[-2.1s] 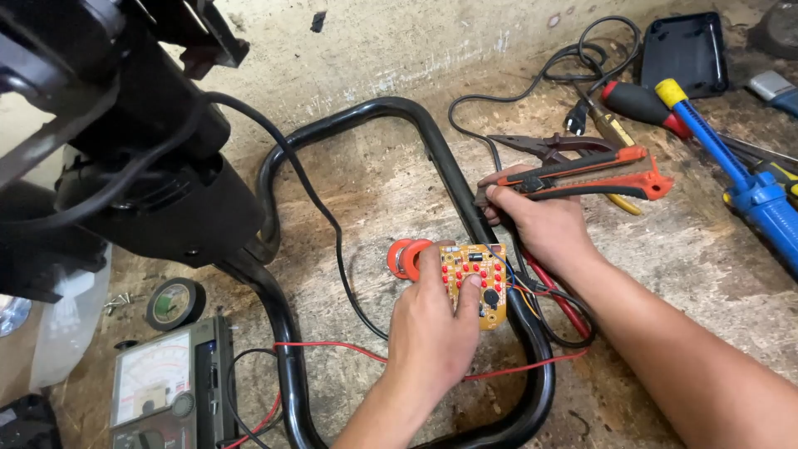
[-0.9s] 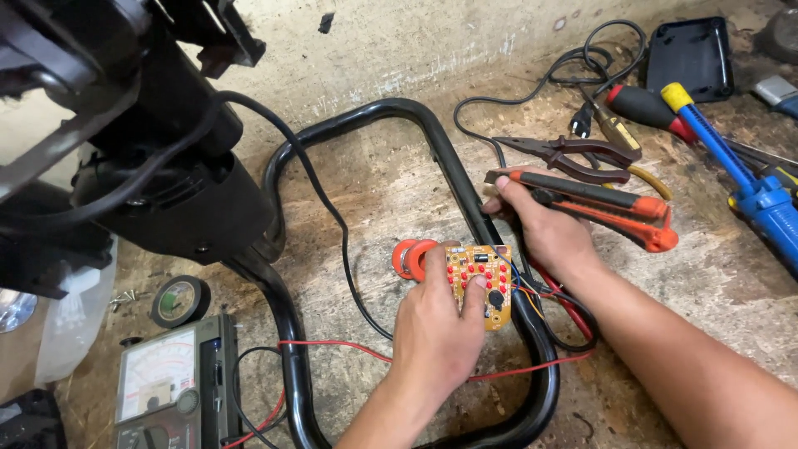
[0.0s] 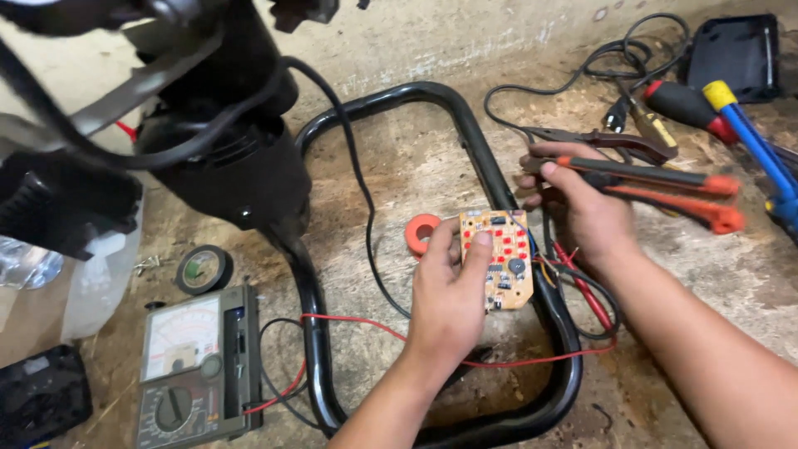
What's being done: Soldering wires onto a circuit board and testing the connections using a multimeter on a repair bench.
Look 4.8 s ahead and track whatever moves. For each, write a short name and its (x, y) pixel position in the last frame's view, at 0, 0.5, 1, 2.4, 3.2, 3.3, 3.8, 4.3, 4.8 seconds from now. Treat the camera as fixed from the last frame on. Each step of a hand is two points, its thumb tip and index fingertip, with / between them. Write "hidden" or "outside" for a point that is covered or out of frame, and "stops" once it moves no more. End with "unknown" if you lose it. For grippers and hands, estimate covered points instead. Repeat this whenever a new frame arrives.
orange and black utility knife: (638, 188) (626, 197) (630, 211) (614, 233) (619, 229) (621, 227) (624, 224) stops
left hand: (476, 242)/(476, 231) (495, 258)/(456, 215) (497, 262)/(466, 217) (487, 253)/(460, 213) (491, 256)/(465, 219) stops
right hand: (540, 164)/(533, 146) (529, 202)/(515, 188) (526, 194)/(518, 183) (513, 204)/(503, 197) (517, 204)/(507, 194) (517, 205)/(507, 198) (521, 203)/(512, 197) stops

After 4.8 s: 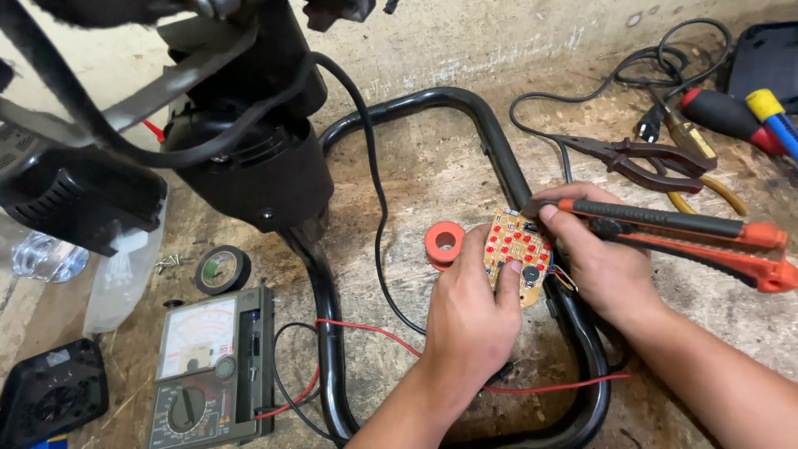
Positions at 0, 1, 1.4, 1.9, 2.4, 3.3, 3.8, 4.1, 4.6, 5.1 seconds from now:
small circuit board with red LEDs: (517, 254) (519, 254) (518, 252) (519, 254) (517, 255) (516, 248) (504, 240) stops
orange and black utility knife: (661, 234) (654, 242) (659, 241) (660, 237) (656, 231) (657, 248) (655, 252) (652, 247) stops
left hand: (511, 264)/(488, 227) (521, 259)/(491, 221) (513, 258)/(488, 221) (515, 260)/(488, 226) (513, 261)/(487, 224) (486, 251)/(493, 221) (494, 252)/(481, 219) stops
right hand: (548, 207)/(537, 202) (539, 210)/(526, 202) (543, 206)/(534, 201) (549, 206)/(537, 200) (543, 208)/(532, 201) (542, 215)/(534, 199) (529, 224)/(523, 213) (530, 221)/(525, 216) (526, 227)/(519, 223) (526, 226)/(520, 222)

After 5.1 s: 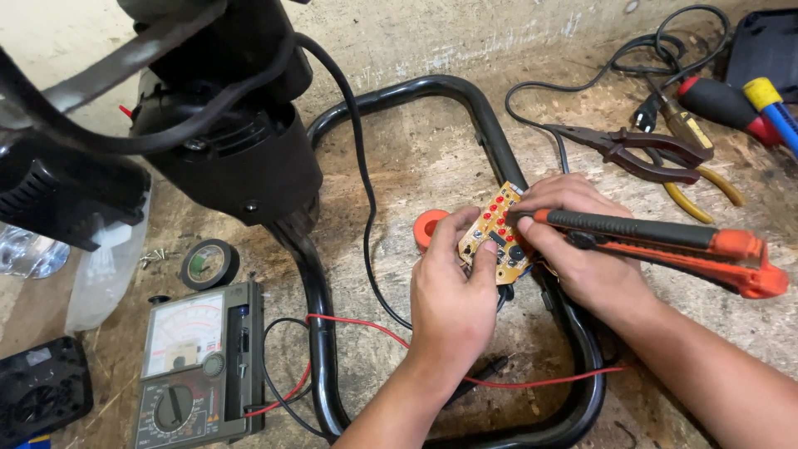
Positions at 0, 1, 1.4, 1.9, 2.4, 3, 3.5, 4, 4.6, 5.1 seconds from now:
small circuit board with red LEDs: (497, 232) (495, 236) (497, 236) (496, 238) (499, 235) (492, 225) (485, 222) stops
orange and black utility knife: (646, 241) (634, 256) (630, 241) (632, 242) (640, 237) (651, 234) (641, 231) (636, 232) (629, 237) (630, 240)
left hand: (488, 245)/(478, 208) (480, 246)/(474, 213) (480, 249)/(473, 215) (478, 247)/(472, 214) (484, 250)/(470, 213) (473, 254)/(466, 208) (468, 254)/(463, 204) (469, 254)/(464, 203) (471, 240)/(460, 208) (478, 235)/(463, 209)
right hand: (521, 217)/(515, 214) (513, 227)/(508, 213) (505, 233)/(500, 228) (511, 221)/(504, 215) (531, 206)/(522, 194) (534, 204)/(526, 197) (520, 214)/(517, 210) stops

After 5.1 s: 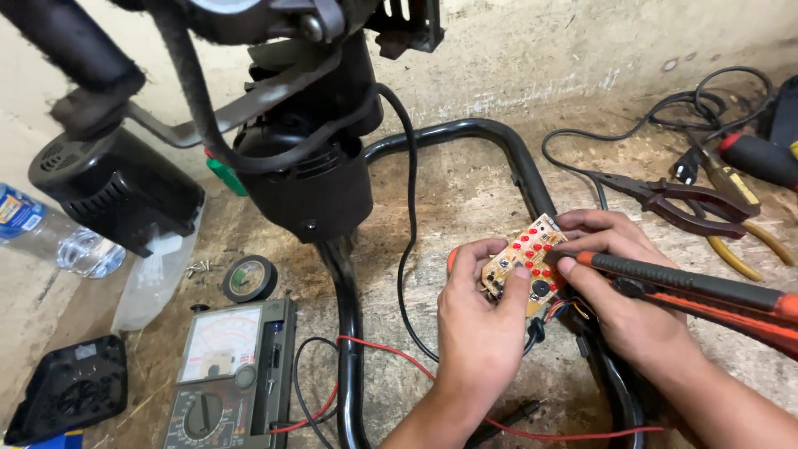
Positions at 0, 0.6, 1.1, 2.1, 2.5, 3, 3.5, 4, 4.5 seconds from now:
orange and black utility knife: (680, 289) (676, 290) (683, 290) (691, 287) (694, 283) (679, 283) (694, 297) stops
left hand: (520, 271)/(505, 246) (506, 269)/(505, 252) (525, 286)/(505, 247) (538, 296)/(509, 247) (524, 292)/(510, 249) (485, 263)/(504, 244) (510, 256)/(509, 251) (536, 271)/(516, 244) (535, 270)/(523, 251)
right hand: (564, 259)/(555, 255) (563, 262)/(555, 257) (562, 261)/(554, 256) (565, 258)/(559, 254) (566, 255)/(560, 254) (565, 252)/(559, 248) (583, 238)/(575, 236) (579, 248)/(569, 239) (577, 247)/(568, 241)

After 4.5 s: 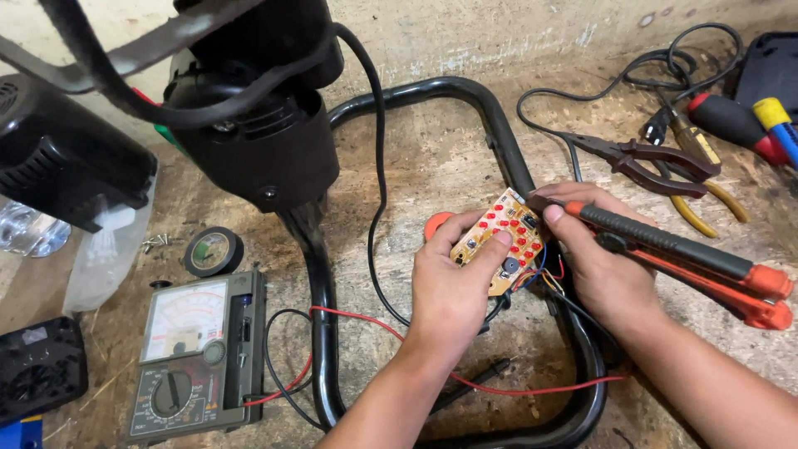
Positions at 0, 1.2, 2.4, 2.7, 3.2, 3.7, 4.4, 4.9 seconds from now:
small circuit board with red LEDs: (501, 241) (503, 245) (499, 243) (499, 242) (529, 243) (516, 235) (501, 244) (487, 236)
orange and black utility knife: (661, 252) (659, 247) (646, 244) (643, 243) (689, 237) (687, 227) (668, 238) (681, 233)
left hand: (507, 233)/(496, 214) (509, 235)/(509, 216) (472, 235)/(481, 225) (510, 256)/(484, 227) (526, 263)/(521, 214) (513, 248)/(495, 200) (532, 259)/(460, 184) (519, 257)/(470, 200)

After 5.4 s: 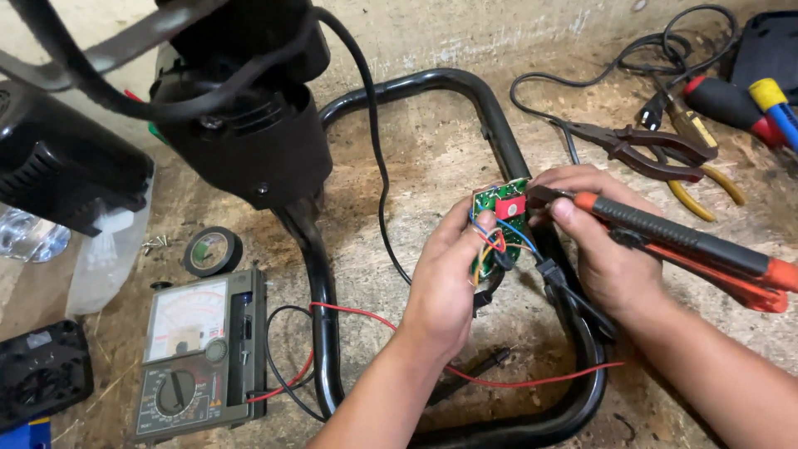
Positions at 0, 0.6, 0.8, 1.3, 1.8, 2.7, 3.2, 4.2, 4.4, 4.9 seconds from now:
small circuit board with red LEDs: (500, 227) (501, 235) (500, 237) (499, 238) (497, 239) (506, 247) (508, 248) stops
orange and black utility knife: (667, 242) (667, 235) (667, 235) (660, 233) (660, 235) (665, 247) (658, 264) (667, 257) (672, 253) (664, 259)
left hand: (490, 217)/(486, 192) (484, 214)/(502, 198) (484, 213)/(508, 202) (479, 212)/(505, 204) (479, 208)/(509, 202) (498, 221)/(511, 201) (499, 226)/(520, 205) (503, 230)/(511, 197) stops
right hand: (555, 204)/(545, 193) (553, 195)/(541, 188) (554, 197)/(539, 193) (544, 200)/(530, 200) (541, 204)/(529, 203) (543, 213)/(533, 204) (530, 224)/(525, 211) (533, 222)/(534, 216) stops

